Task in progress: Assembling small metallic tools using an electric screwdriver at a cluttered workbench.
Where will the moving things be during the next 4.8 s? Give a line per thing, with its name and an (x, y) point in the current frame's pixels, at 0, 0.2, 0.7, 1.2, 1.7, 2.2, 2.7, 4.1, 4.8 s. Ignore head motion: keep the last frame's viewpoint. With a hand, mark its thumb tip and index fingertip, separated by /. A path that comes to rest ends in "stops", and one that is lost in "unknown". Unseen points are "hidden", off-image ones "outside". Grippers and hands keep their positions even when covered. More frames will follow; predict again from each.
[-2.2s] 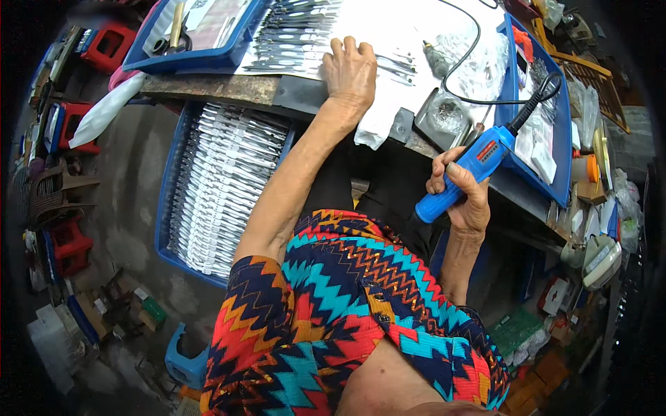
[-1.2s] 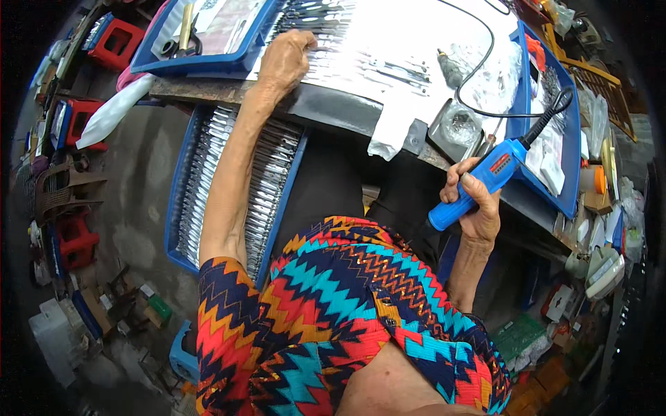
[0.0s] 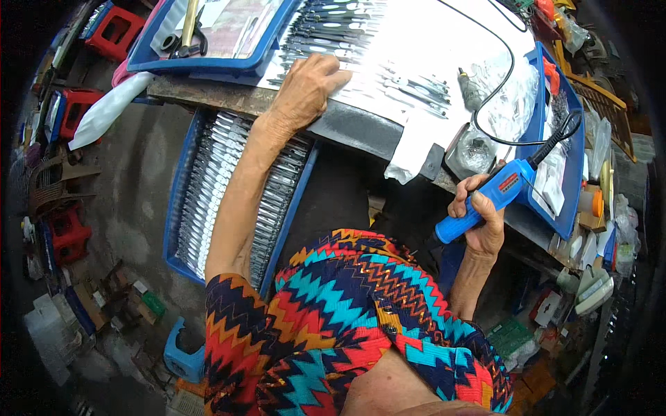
blue corded electric screwdriver: (495, 193) (495, 192) (498, 200) (499, 200) (503, 199) (507, 199) (524, 191) (525, 154) (519, 151)
slim silver metal tool: hidden hidden hidden hidden hidden (384, 185) (392, 192) (397, 189) (400, 188)
left hand: (323, 81)/(351, 73) (317, 81)/(347, 74) (335, 56)/(342, 46) (335, 56)/(341, 47) (360, 45)/(367, 34) (403, 164)/(397, 152) (409, 167)/(401, 150) (414, 170)/(406, 152) (417, 170)/(407, 154)
right hand: (477, 198)/(472, 182) (477, 198)/(473, 182) (479, 204)/(476, 188) (480, 203)/(476, 189) (487, 204)/(483, 189) (484, 197)/(480, 183) (500, 182)/(497, 169) (499, 127)/(503, 117) (468, 121)/(472, 121)

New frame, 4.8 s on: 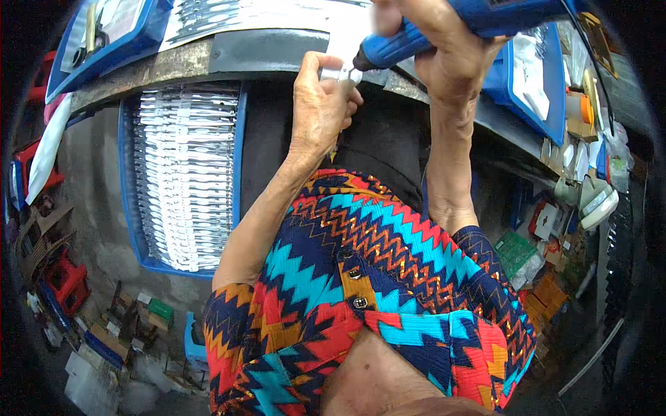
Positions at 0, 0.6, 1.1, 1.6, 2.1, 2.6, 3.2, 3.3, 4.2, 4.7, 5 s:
blue corded electric screwdriver: (477, 15) (451, 9) (474, 13) (466, 9) (464, 8) (478, 11) outside (427, 6) (465, 28) (468, 35) (474, 44)
right hand: outside outside outside outside outside outside outside outside (397, 10)/(408, 4) (403, 14)/(402, 5) (403, 18)/(409, 12)

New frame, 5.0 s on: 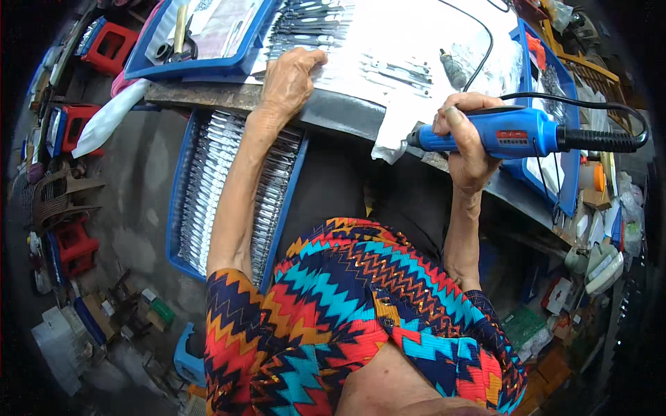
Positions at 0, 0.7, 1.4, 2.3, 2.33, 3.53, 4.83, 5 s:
blue corded electric screwdriver: (495, 133) (496, 131) (497, 129) (491, 116) (491, 116) (511, 126) (483, 105) (477, 111)
slim silver metal tool: hidden hidden hidden (376, 184) (377, 182) (386, 173) stops
left hand: (312, 66)/(319, 58) (332, 57)/(333, 54) (321, 37)/(327, 31) (389, 165)/(394, 151) (390, 163)/(394, 148) (399, 146)/(393, 134) stops
right hand: (450, 110)/(455, 106) (449, 109)/(453, 107) (454, 105)/(455, 104) (441, 109)/(436, 95) (440, 108)/(434, 96) (475, 101)/(478, 91) (439, 88)/(440, 86) (433, 97)/(438, 95)

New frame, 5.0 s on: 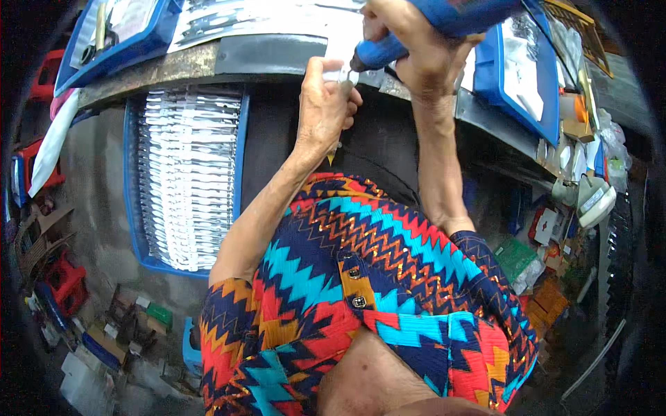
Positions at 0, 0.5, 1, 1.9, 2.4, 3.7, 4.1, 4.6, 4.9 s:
blue corded electric screwdriver: (437, 17) (445, 13) (441, 15) (413, 8) (423, 1) (459, 29) (460, 29) (467, 34) (467, 30)
left hand: (352, 86)/(341, 69) (351, 84)/(342, 69) (352, 85)/(343, 67) (352, 81)/(340, 66) (349, 85)/(337, 67) (243, 6)/(246, 1) outside outside outside
right hand: (377, 7)/(382, 2) outside outside outside (370, 1)/outside (393, 18)/(397, 10) (399, 15)/(403, 11) (406, 18)/(407, 11) (403, 17)/(408, 8)

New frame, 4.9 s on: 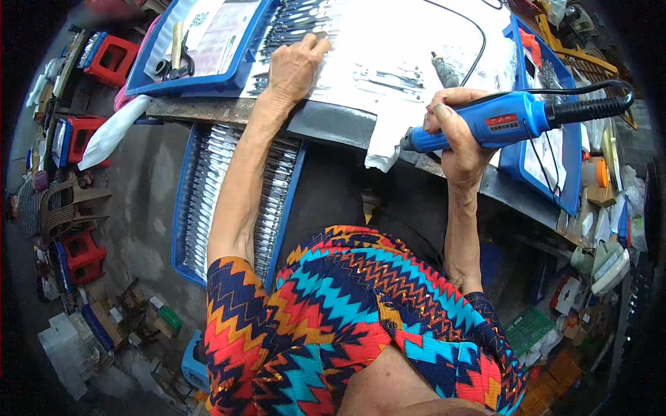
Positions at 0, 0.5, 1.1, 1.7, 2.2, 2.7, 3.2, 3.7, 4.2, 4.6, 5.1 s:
blue corded electric screwdriver: (487, 122) (490, 121) (487, 109) (485, 116) (492, 121) (480, 117) (455, 105) (460, 113) (458, 112) (456, 109) (430, 108)
slim silver metal tool: hidden hidden (366, 176) (381, 181) stops
left hand: (319, 55)/(325, 48) (301, 30)/(302, 22) (381, 145)/(380, 138) (395, 153)/(387, 139) stops
right hand: (437, 109)/(441, 101) (442, 108)/(444, 98) (444, 95)/(450, 93) (447, 99)/(449, 93) (446, 99)/(450, 91) (437, 94)/(439, 87) (413, 90)/(420, 90) (418, 93)/(426, 91) (420, 92)/(424, 86) (412, 86)/(417, 83) (433, 116)/(388, 81)

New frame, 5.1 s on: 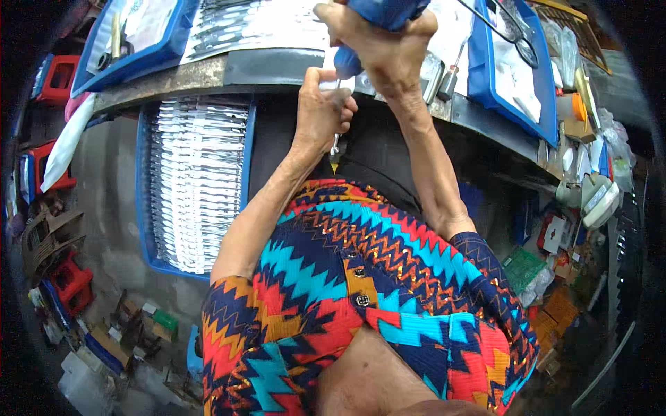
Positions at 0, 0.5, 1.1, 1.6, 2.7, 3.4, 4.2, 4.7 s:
blue corded electric screwdriver: (380, 15) (442, 17) (435, 32) (440, 35) (445, 37) (433, 24) (439, 21) (442, 22)
left hand: (349, 92)/(337, 79) (356, 92)/(341, 79) (251, 15)/(253, 7) (251, 13)/(257, 8) outside (336, 87)/(335, 77) (348, 93)/(338, 76) (348, 92)/(341, 76)
right hand: (383, 12)/(328, 1) (375, 5)/(384, 6) (371, 25)/(380, 19) (371, 29)/(383, 21) (385, 26)/(387, 23) (376, 12)/(387, 8) (387, 6)/(394, 2) (388, 1)/outside

